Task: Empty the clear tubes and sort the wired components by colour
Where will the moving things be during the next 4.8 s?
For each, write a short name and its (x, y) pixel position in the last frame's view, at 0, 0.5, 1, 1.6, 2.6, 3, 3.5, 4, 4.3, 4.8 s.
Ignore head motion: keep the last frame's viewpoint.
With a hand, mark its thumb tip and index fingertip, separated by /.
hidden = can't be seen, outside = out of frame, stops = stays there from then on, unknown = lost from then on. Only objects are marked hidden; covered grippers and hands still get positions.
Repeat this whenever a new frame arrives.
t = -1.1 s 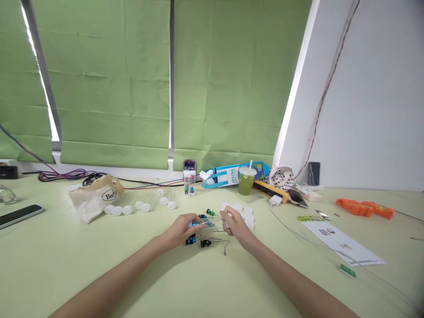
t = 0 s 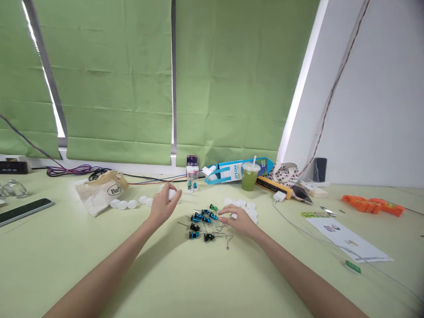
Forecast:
clear tube with white cap: (174, 195) (165, 191) hidden hidden hidden hidden hidden hidden hidden hidden
clear tube with white cap: (189, 178) (189, 178) (191, 175) (220, 214) (195, 228) (190, 205) (191, 194) (191, 194) (191, 194) hidden
clear tube with white cap: (195, 178) (195, 178) (195, 178) (195, 178) (195, 178) (195, 178) (195, 178) (195, 178) (198, 177) (212, 188)
green wired component: (189, 185) (189, 185) hidden hidden (190, 229) (207, 223) (206, 229) stops
left hand: (179, 192)/(176, 192) (167, 189)/(164, 186) (195, 178)/(188, 177) (219, 218)/(216, 210) (213, 216)/(211, 219) (194, 219)/(192, 210) (170, 189)/(177, 182) (175, 190)/(176, 186) (185, 189)/(184, 179) (208, 192)/(207, 197)
right hand: (224, 216)/(221, 216) (253, 201)/(250, 201) (254, 206)/(253, 203) (225, 204)/(223, 213) (215, 234)/(206, 230) (221, 224)/(219, 229) (234, 198)/(235, 197) (192, 173)/(193, 165) (198, 175)/(197, 170) (218, 178)/(219, 183)

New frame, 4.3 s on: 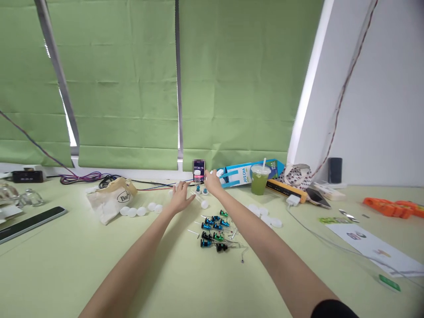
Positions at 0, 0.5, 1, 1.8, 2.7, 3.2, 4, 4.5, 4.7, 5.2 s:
clear tube with white cap: (206, 183) (222, 194) (209, 206) (186, 187) hidden hidden hidden hidden hidden hidden
clear tube with white cap: (197, 181) (197, 181) (197, 181) (197, 181) (203, 183) (213, 195) (194, 183) hidden hidden hidden
left hand: (194, 195)/(191, 185) (218, 198)/(216, 203) (214, 199)/(213, 207) (183, 192)/(186, 189) (188, 194)/(185, 181) (209, 193)/(206, 204) (198, 183)/(191, 185) (189, 195)/(188, 189) (199, 205)/(202, 199) (195, 232)/(196, 232)
right hand: (205, 180)/(205, 175) (228, 183)/(228, 188) (228, 217)/(215, 205) (237, 202)/(238, 205) (204, 179)/(205, 174) (228, 189)/(227, 189) (229, 216)/(227, 220) unknown

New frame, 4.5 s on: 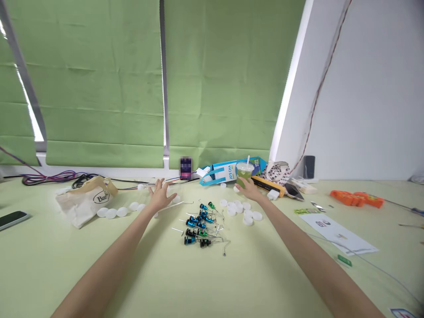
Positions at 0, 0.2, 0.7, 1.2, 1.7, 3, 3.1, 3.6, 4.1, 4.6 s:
black wired component: (205, 242) (205, 242) (205, 242) (205, 242) (207, 243) (197, 231) (197, 231) (197, 233) (198, 235) (200, 237)
left hand: (175, 193)/(173, 186) (184, 203)/(188, 196) (179, 230)/(181, 229) (176, 227)/(177, 231) (205, 252)/(203, 242) (202, 237)/(190, 234) (203, 238)/(190, 235) (202, 240)/(191, 236) (203, 243)/(192, 240) (204, 243)/(195, 241)

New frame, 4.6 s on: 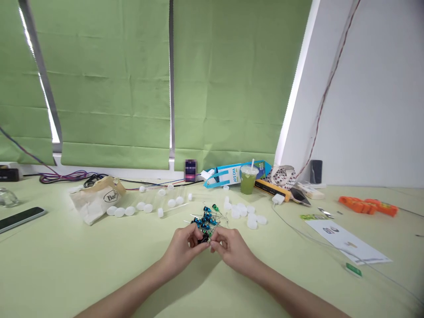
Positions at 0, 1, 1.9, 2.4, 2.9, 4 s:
black wired component: (204, 238) (204, 238) (199, 237) (176, 221) hidden (188, 241)
blue wired component: hidden hidden hidden (196, 244) (200, 247) (199, 229)
left hand: (208, 244)/(200, 242) (207, 241)/(211, 242) (203, 233)/(204, 241) (186, 219)/(185, 222) (192, 231)/(195, 233) (198, 223)/(201, 236)
right hand: (213, 242)/(214, 246) (206, 255)/(215, 252) (202, 251)/(209, 251) (204, 249)/(208, 250) (210, 244)/(207, 242) (209, 233)/(205, 242)

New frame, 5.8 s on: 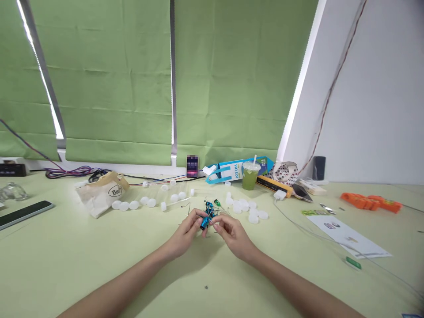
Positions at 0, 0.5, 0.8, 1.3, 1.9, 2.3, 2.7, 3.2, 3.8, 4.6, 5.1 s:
blue wired component: (205, 223) (208, 227) (208, 232) (207, 232) (205, 230) (199, 225) (189, 215) (181, 217) (173, 217) hidden hidden
left hand: (203, 218)/(208, 221) (206, 223)/(207, 228) (208, 227)/(210, 234) (206, 225)/(209, 233) (204, 223)/(210, 229) (198, 219)/(208, 217) (186, 215)/(195, 215) (180, 215)/(185, 217) (177, 215)/(181, 215) (196, 216)/(199, 217) (193, 213)/(199, 211)
right hand: (216, 225)/(211, 227) (213, 229)/(215, 233) (210, 237)/(218, 236) (209, 240)/(217, 238) (210, 236)/(212, 238) (212, 237)/(209, 234) (212, 232)/(206, 227) (206, 228)/(199, 224) (210, 225)/(202, 218) (205, 215)/(203, 209) (204, 213)/(203, 215)

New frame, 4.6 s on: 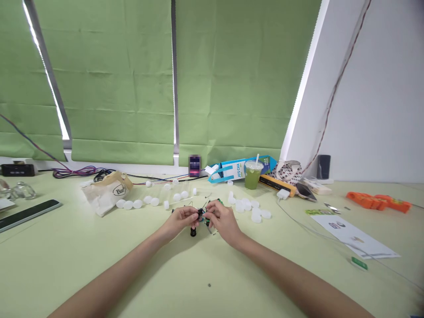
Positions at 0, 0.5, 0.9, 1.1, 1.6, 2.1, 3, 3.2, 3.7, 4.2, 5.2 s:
right hand: (207, 214)/(206, 208) (206, 212)/(205, 214) (206, 214)/(204, 216) (206, 214)/(204, 216) (203, 218)/(205, 223) (205, 218)/(204, 223) (202, 223)/(206, 224) (202, 224)/(205, 225) (203, 224)/(203, 225) (201, 229)/(207, 226) (201, 226)/(208, 226)

